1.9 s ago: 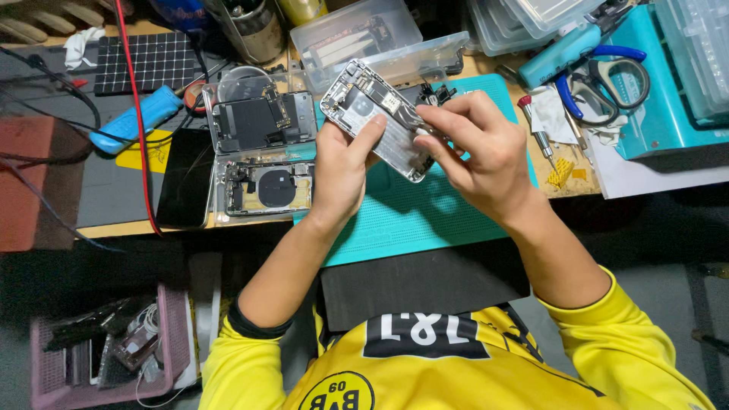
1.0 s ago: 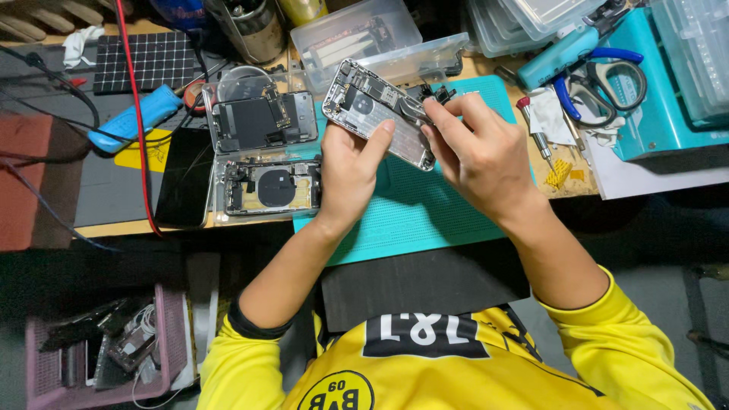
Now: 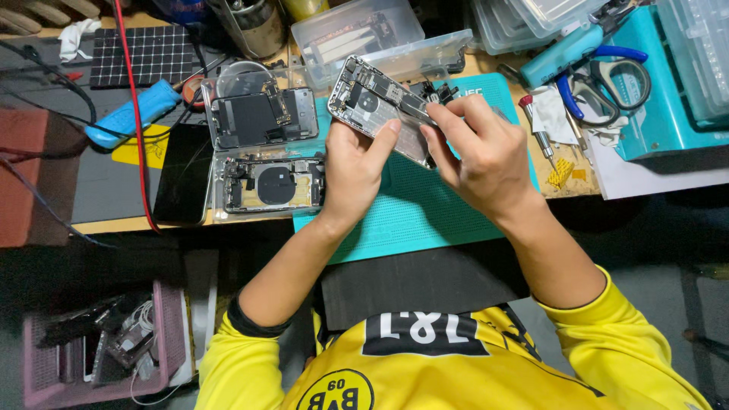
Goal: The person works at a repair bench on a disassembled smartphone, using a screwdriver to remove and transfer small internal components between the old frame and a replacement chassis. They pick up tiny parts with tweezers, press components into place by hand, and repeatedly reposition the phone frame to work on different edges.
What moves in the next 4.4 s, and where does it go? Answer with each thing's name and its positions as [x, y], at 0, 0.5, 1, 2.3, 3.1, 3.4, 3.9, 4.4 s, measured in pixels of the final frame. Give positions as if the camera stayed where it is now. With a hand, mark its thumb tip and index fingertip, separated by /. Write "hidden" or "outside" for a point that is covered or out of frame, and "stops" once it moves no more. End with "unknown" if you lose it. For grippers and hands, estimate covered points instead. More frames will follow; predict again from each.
left hand: [395, 124]/[392, 111] [393, 123]/[391, 102] [398, 124]/[398, 99] [392, 123]/[384, 109] [371, 112]/[381, 100] [342, 93]/[378, 95] [352, 99]/[374, 95] [348, 103]/[365, 90]
right hand: [426, 128]/[430, 107] [430, 127]/[434, 108] [434, 125]/[431, 104] [443, 119]/[440, 104] [442, 124]/[440, 109] [436, 129]/[431, 114] [430, 133]/[427, 115] [437, 129]/[436, 117]

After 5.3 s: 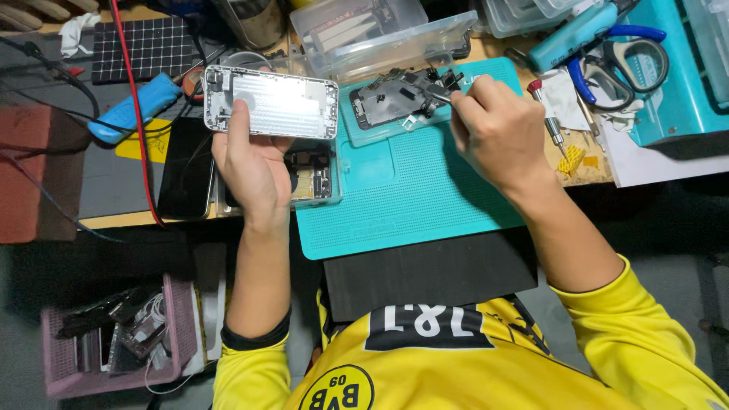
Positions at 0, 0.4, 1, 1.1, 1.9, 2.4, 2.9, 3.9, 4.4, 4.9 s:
silver phone chassis: [271, 104] [277, 108] [300, 105] [301, 105] [366, 95] [404, 124] [395, 124] [401, 138] [396, 145] [400, 132]
narrow phone logic board: [419, 93] [404, 94] [393, 98] [393, 99] hidden hidden hidden hidden hidden hidden
metal tweezers: [442, 98] [423, 100] [443, 96] [446, 96] [483, 90] [475, 99] [489, 109] [449, 135] [461, 159] [461, 159]
left hand: [236, 105]/[248, 79] [247, 110]/[254, 85] [270, 105]/[285, 89] [273, 106]/[288, 88] [353, 104]/[364, 90] [394, 109]/[395, 82] [390, 108]/[388, 75] [393, 128]/[395, 92] [395, 126]/[401, 88] [366, 90]/[395, 70]
right hand: [456, 105]/[460, 106] [439, 112]/[444, 114] [429, 121]/[430, 119] [429, 124]/[430, 121] [470, 89]/[477, 79] [462, 101]/[466, 88] [491, 103]/[500, 95] [449, 147]/[458, 138] [456, 110]/[449, 110] [470, 98]/[449, 89]

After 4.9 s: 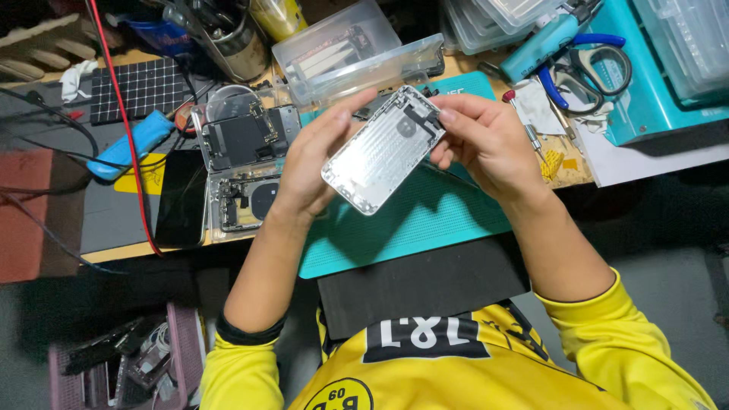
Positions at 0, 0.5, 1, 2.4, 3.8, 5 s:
silver phone chassis: [384, 149] [361, 126] [357, 127] [353, 123] [367, 119] [379, 148]
brass precision screwdriver: [467, 160] [467, 160] [467, 160] [467, 160] [467, 160] [498, 109]
left hand: [347, 113]/[375, 91] [409, 157]/[357, 73] [410, 151]/[370, 85] [378, 123]/[367, 99] [329, 134]/[350, 131] [376, 182]/[358, 113]
right hand: [449, 112]/[428, 105] [438, 112]/[417, 95] [437, 116]/[412, 107] [455, 140]/[469, 135] [461, 128]/[486, 128] [502, 98]/[508, 112]

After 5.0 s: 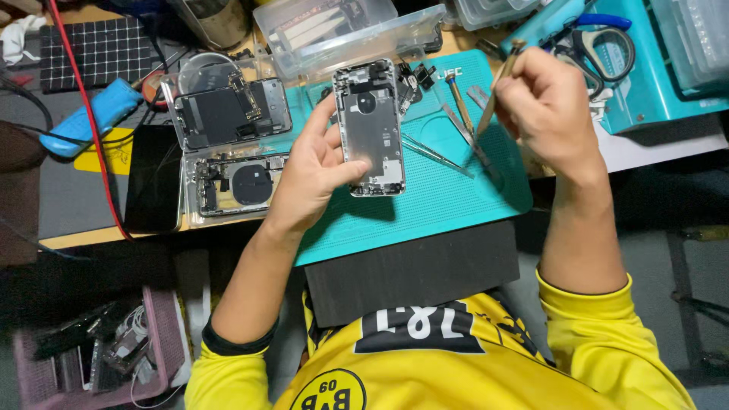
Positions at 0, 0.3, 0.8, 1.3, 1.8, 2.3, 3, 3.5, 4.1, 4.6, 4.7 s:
silver phone chassis: [370, 129] [382, 154] [391, 156] [390, 169] stops
brass precision screwdriver: [498, 91] [504, 86] [425, 135] stops
left hand: [366, 166]/[349, 90] [372, 143]/[379, 116] [379, 139]/[386, 115] [382, 134]/[394, 126] [382, 135]/[393, 126] [377, 134]/[381, 118] [370, 132]/[368, 110] [375, 131]/[373, 112] [392, 135]/[377, 107] stops
right hand: [500, 79]/[506, 95] [513, 86]/[516, 89] [418, 138]/[430, 129] [417, 138]/[435, 135] [419, 138]/[438, 135] [413, 137]/[426, 129] [405, 135]/[419, 127] [427, 118]/[428, 124] [423, 126]/[432, 126] [415, 137]/[429, 135] [414, 139]/[426, 135]

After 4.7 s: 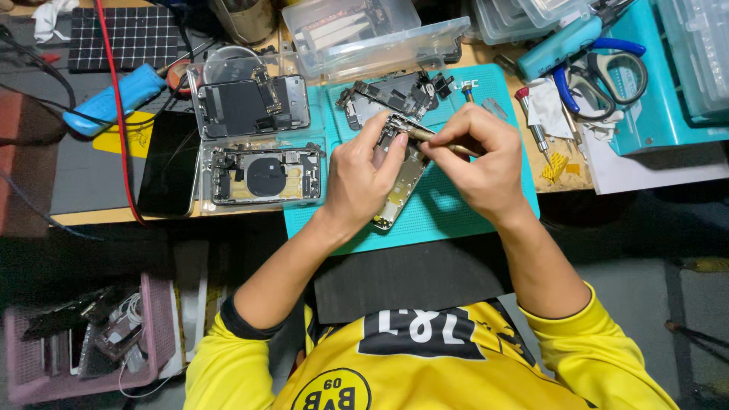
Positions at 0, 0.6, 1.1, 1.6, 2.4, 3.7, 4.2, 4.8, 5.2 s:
silver phone chassis: [400, 172] [401, 169] [399, 168] [398, 169] [398, 168] [398, 167] [397, 167] [370, 155] [308, 150]
brass precision screwdriver: [440, 141] [440, 141] [439, 141] [440, 141] [440, 141] [441, 140] [443, 139] [464, 122] [491, 79]
left hand: [402, 138]/[392, 112] [400, 136]/[393, 110] [395, 139]/[388, 114] [397, 138]/[389, 110] [398, 139]/[389, 110] [396, 138]/[387, 112] [398, 136]/[389, 109] [365, 124]/[356, 92] [297, 122]/[284, 80]
right hand: [427, 145]/[439, 142] [431, 135]/[437, 135] [427, 144]/[438, 136] [433, 133]/[439, 137] [429, 138]/[433, 132] [432, 135]/[438, 135] [433, 136]/[438, 136] [460, 121]/[472, 119] [493, 77]/[493, 66]

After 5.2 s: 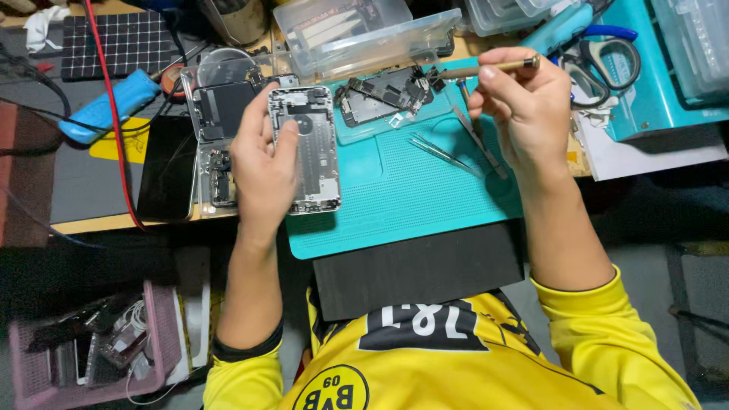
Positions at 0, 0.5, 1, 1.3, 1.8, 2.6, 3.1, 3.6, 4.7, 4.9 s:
silver phone chassis: [305, 149] [281, 137] [292, 134] [303, 137] [333, 148] [397, 157] stops
brass precision screwdriver: [484, 71] [453, 50] [400, 60] [364, 61] [435, 53] [435, 135] [428, 141] stops
left hand: [293, 122]/[278, 80] [268, 127]/[236, 77] [286, 130]/[252, 78] [296, 131]/[266, 81] [315, 122]/[314, 89] [381, 122]/[384, 107] [386, 129]/[388, 112] [386, 128]/[392, 112] [386, 126]/[387, 110] [385, 126]/[385, 109]
right hand: [486, 68]/[486, 58] [448, 43]/[443, 50] [390, 77]/[389, 68] [356, 74]/[365, 71] [411, 59]/[415, 52] [425, 134]/[440, 133] [418, 144]/[433, 143] [417, 143]/[433, 143] [415, 144]/[430, 138] [414, 142]/[429, 138]

